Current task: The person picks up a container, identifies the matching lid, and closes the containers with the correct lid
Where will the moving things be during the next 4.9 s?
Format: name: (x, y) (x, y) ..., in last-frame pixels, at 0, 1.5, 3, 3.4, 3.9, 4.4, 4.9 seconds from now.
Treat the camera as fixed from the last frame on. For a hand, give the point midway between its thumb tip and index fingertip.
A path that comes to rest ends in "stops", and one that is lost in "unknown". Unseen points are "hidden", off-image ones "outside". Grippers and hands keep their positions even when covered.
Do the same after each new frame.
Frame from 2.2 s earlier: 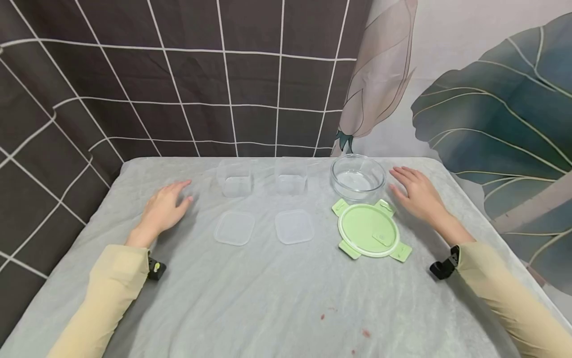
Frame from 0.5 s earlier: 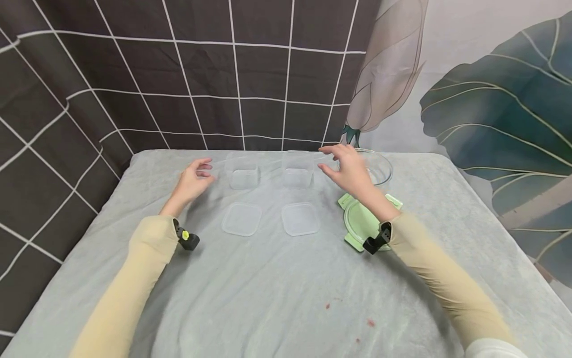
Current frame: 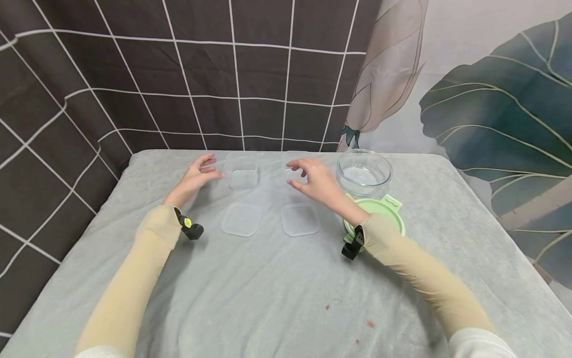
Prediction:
clear square plastic lid: (241, 220) (241, 220) (251, 217) (257, 204) (257, 188) (251, 165) (243, 156)
left hand: (219, 162) (235, 167) (239, 172) stops
right hand: (291, 172) (250, 208) (262, 204) (267, 190) (268, 175) (267, 158) (256, 149)

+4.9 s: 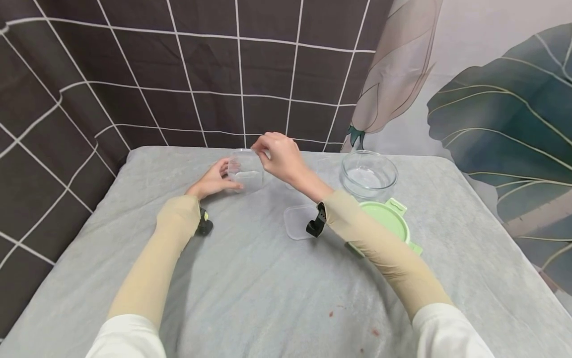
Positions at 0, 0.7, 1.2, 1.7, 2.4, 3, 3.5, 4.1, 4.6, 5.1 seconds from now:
right hand: (260, 149) (253, 156) (251, 160) (250, 170) (237, 158) (230, 163) (231, 163) stops

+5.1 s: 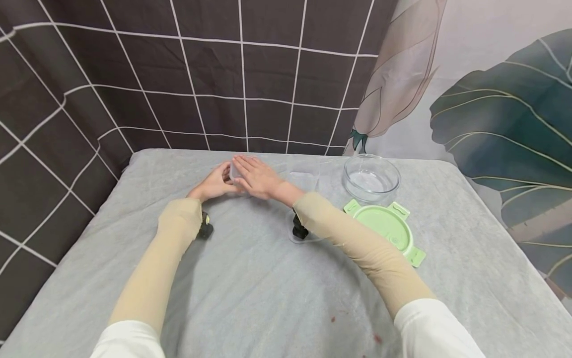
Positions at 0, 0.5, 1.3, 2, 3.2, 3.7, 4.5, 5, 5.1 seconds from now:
left hand: (242, 174) (242, 175) (243, 174) (244, 175) (236, 186) (246, 195) (276, 194) (291, 188) (293, 185)

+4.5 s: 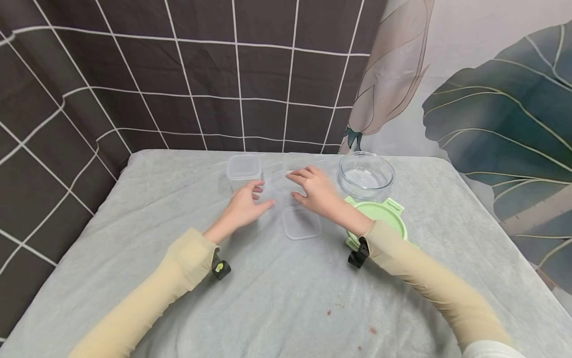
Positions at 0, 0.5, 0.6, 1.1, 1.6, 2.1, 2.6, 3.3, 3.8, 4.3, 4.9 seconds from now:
clear square plastic lid: (302, 222) (302, 222) (302, 222) (302, 222) (302, 222) (302, 222) (302, 223) (305, 222) (309, 219) (317, 205) (319, 179)
left hand: (272, 192) (287, 185) (289, 183) (291, 176) (292, 174) (294, 169) (295, 172) stops
right hand: (293, 184) (309, 185) (312, 187) (311, 200) (307, 206) (305, 209) (306, 212) (311, 212) (316, 205) (325, 191) (337, 168)

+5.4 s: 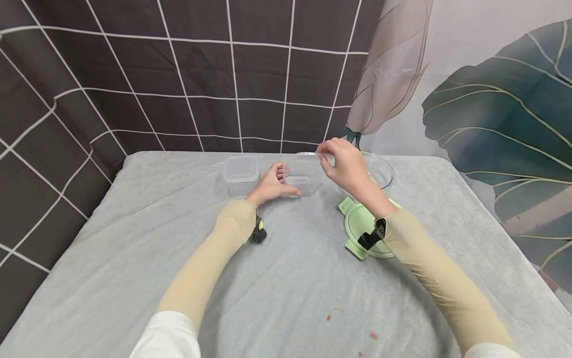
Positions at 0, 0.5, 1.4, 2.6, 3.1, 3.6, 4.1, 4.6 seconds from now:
clear square plastic lid: (309, 157) (299, 165) (300, 170) (300, 170) (300, 171) (300, 171) (300, 171) hidden
right hand: (324, 154) (312, 161) (307, 176) (293, 160) (291, 162) (290, 166) (291, 167) unknown

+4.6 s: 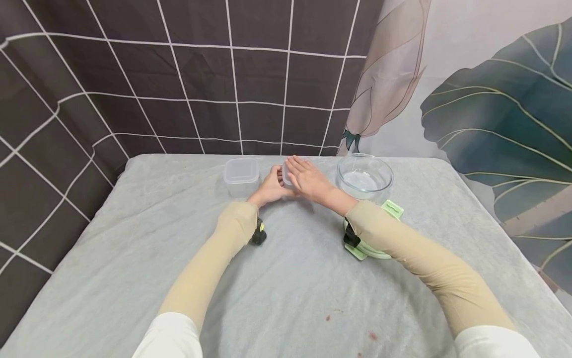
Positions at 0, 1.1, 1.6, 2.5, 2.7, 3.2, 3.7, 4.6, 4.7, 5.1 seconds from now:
left hand: (295, 179) (295, 180) (295, 180) (296, 180) (295, 180) (288, 179) (286, 186) (306, 207) (311, 207) (331, 205)

